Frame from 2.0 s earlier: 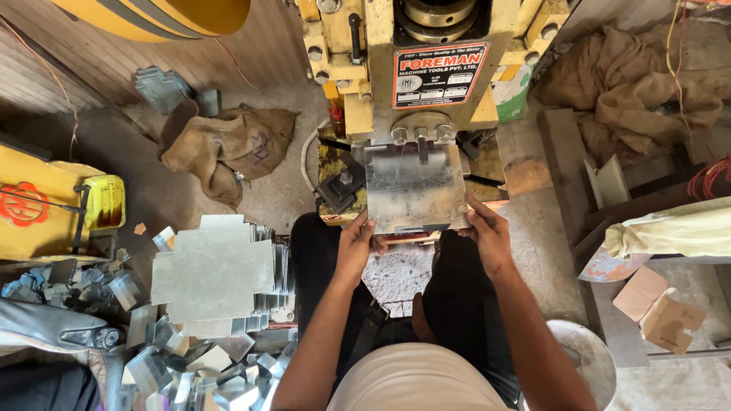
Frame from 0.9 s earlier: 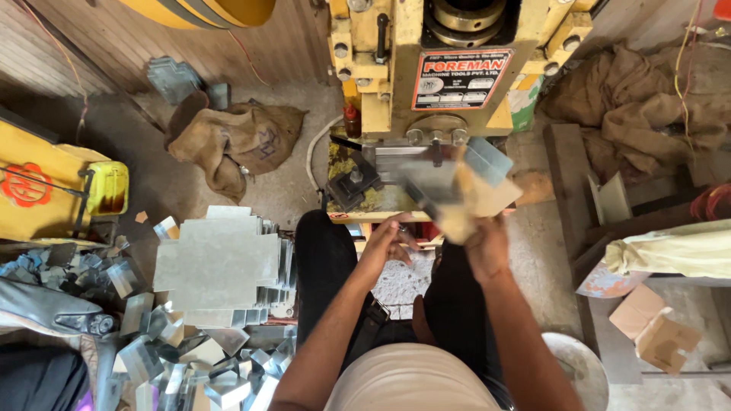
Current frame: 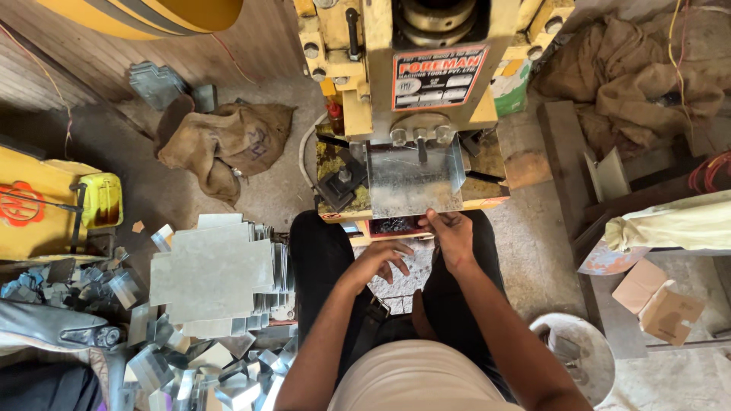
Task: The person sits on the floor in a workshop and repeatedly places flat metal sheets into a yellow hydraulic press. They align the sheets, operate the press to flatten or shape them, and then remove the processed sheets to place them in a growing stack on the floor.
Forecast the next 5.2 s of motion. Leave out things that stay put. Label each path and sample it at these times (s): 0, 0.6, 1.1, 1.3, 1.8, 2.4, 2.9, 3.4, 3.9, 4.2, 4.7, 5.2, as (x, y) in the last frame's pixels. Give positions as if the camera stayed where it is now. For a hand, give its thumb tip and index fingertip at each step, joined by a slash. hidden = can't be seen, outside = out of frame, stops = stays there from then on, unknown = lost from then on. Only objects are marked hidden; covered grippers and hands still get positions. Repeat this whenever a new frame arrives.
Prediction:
notched metal sheet: (415, 180) (422, 167) (429, 180) (416, 168) (418, 160) (426, 163) (378, 220) outside hidden hidden hidden hidden
notched metal sheet: (211, 274) (211, 274) (211, 274) (211, 274) (211, 274) (211, 274) (211, 274) (211, 274) (184, 305) (165, 289) (417, 221) (423, 195)
left hand: (395, 251)/(409, 252) (420, 188)/(425, 207) (382, 206)/(387, 196) (392, 205)/(369, 180) (384, 190)/(370, 170) (390, 199)/(370, 174) (377, 277)/(376, 266) (284, 251)/(274, 240) (159, 332)/(143, 356) (155, 313)/(142, 314) (376, 222)/(377, 218) (382, 218)/(386, 218)
right hand: (431, 212)/(427, 215) (479, 202)/(453, 208) (458, 195)/(477, 172) (438, 203)/(464, 170) (450, 187)/(467, 166) (463, 184)/(467, 162) (419, 228)/(428, 215) (343, 270)/(335, 264) (396, 248)/(389, 245) (401, 249)/(392, 246) (460, 242)/(459, 224) (473, 207)/(475, 192)

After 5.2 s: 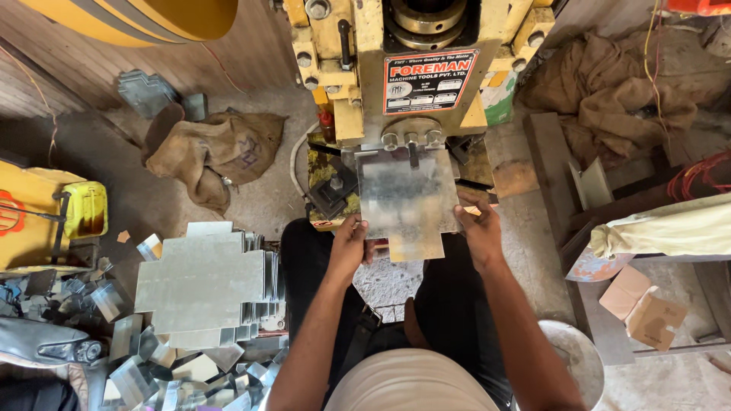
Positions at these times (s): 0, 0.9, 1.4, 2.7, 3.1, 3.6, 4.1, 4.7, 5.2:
notched metal sheet: (408, 200) (412, 188) (430, 191) (411, 171) (433, 187) (404, 184) (405, 168) (430, 225) (408, 178)
left hand: (367, 224)/(372, 223) (336, 216)/(373, 221) (400, 226)/(391, 206) (334, 211)/(367, 213) (373, 216)/(386, 208) (370, 211)/(368, 198) (397, 212)/(401, 211) (383, 217)/(398, 226) (379, 213)/(358, 188)
right hand: (457, 210)/(459, 195) (471, 175)/(445, 179) (436, 281)/(424, 277) (477, 180)/(454, 187) (448, 207)/(449, 194) (420, 217)/(415, 221) (432, 214)/(421, 217) (479, 193)/(449, 186) (428, 205)/(457, 175)

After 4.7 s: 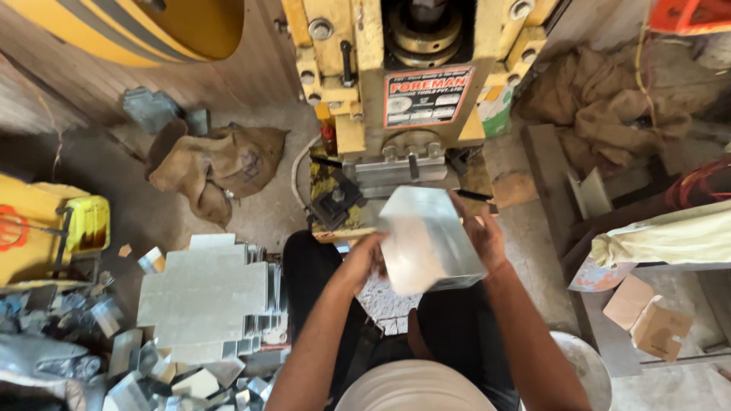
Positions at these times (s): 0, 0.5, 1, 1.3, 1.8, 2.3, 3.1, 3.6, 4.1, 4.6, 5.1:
notched metal sheet: (428, 240) (407, 194) (407, 184) (413, 185) (406, 224) (222, 292) hidden hidden hidden hidden hidden
notched metal sheet: (203, 297) (203, 297) (203, 297) (203, 297) (203, 297) (203, 297) (178, 316) (187, 296) (414, 236) (409, 213) (412, 214)
left hand: (381, 232)/(397, 242) (378, 229)/(357, 204) (375, 212)/(360, 192) (384, 219)/(358, 194) (382, 281)/(368, 254) (371, 296)/(365, 279) (165, 325)/(124, 358) (163, 334)/(147, 335) (368, 244)/(369, 237) (370, 243)/(373, 239) (349, 227)/(373, 229)
right hand: (476, 209)/(446, 201) (426, 220)/(455, 191) (432, 208)/(453, 188) (436, 209)/(461, 182) (453, 221)/(452, 217) (325, 307)/(314, 299) (388, 285)/(381, 286) (409, 284)/(399, 284) (457, 255)/(450, 234) (454, 222)/(458, 201) (480, 205)/(459, 197)

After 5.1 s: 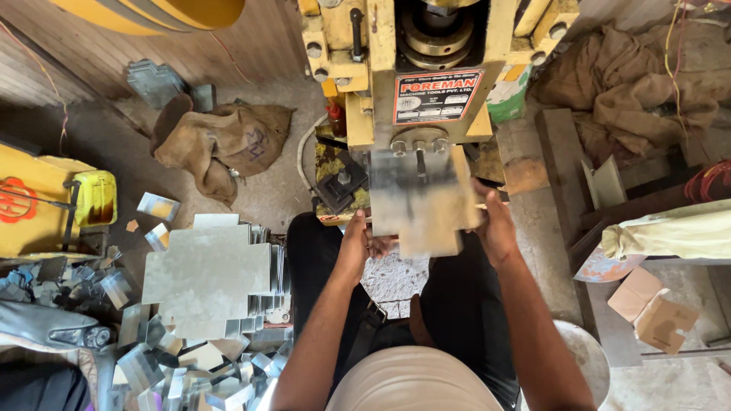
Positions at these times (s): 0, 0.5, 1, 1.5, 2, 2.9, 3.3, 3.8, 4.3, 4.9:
notched metal sheet: (424, 200) (446, 193) (431, 210) (422, 192) (418, 193) (457, 183) (413, 200) (418, 194) (427, 190) (461, 226)
left hand: (357, 210)/(381, 214) (370, 221)/(396, 218) (387, 234)/(382, 218) (376, 231)/(383, 226) (351, 221)/(377, 222) (393, 221)/(418, 215) (386, 232)/(383, 219) (383, 226)/(377, 205) (413, 251)/(418, 250) (413, 235)/(413, 251)
right hand: (493, 192)/(471, 183) (483, 200)/(484, 191) (497, 240)/(500, 226) (469, 223)/(470, 202) (489, 204)/(466, 197) (503, 195)/(490, 189) (423, 236)/(411, 235) (422, 224)/(417, 225) (428, 223)/(424, 222) (486, 211)/(451, 213)

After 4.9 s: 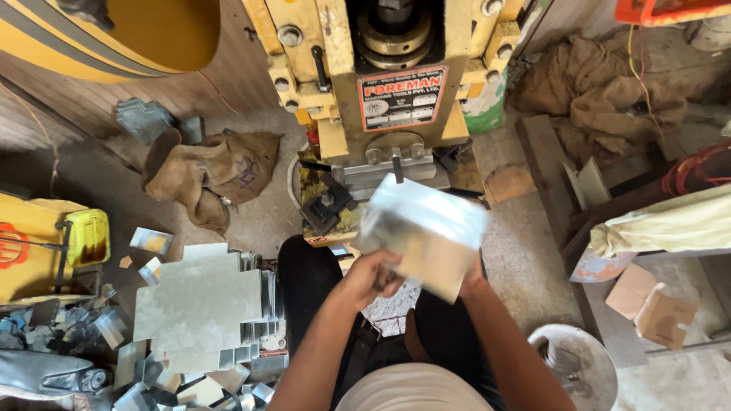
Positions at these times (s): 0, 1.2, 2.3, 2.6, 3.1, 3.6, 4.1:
notched metal sheet: (423, 237) (392, 190) (284, 295) outside hidden hidden hidden
notched metal sheet: (199, 306) (199, 306) (199, 306) (199, 306) (181, 330) (258, 284) (409, 223)
left hand: (390, 250)/(392, 266) (365, 220)/(343, 197) (370, 299)/(366, 286) (322, 294)/(314, 280) (140, 358)/(116, 382) (222, 317)/(211, 307) (379, 269)/(370, 245)
right hand: (460, 220)/(427, 225) (422, 211)/(436, 188) (327, 288)/(316, 275) (304, 308)/(295, 314) (378, 267)/(370, 268) (397, 284)/(389, 267) (454, 245)/(460, 223)

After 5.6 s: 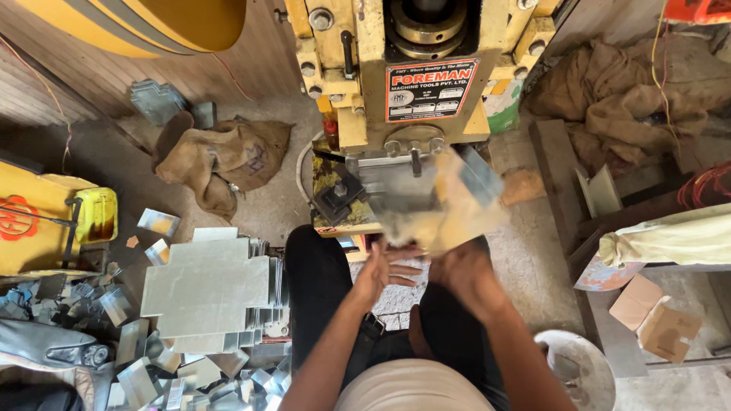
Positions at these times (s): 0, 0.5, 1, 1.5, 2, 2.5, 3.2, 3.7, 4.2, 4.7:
notched metal sheet: (440, 205) (413, 207) (404, 203) (408, 199) (414, 197) (426, 199) (410, 205) (403, 206) (405, 195) (410, 173)
left hand: (371, 241)/(392, 228) (368, 231)/(373, 231) (362, 237)/(370, 234) (335, 231)/(364, 225) (350, 225)/(386, 228) (384, 237)/(403, 232) (406, 246)/(390, 225) (372, 245)/(369, 227) (378, 259)/(389, 250) (411, 251)/(414, 248)
right hand: (474, 251)/(441, 245) (468, 234)/(474, 210) (455, 236)/(457, 211) (493, 216)/(461, 205) (462, 199)/(451, 195) (448, 239)/(448, 224) (449, 235)/(427, 240) (419, 247)/(419, 237) (424, 229)/(422, 229) (428, 227)/(426, 223)

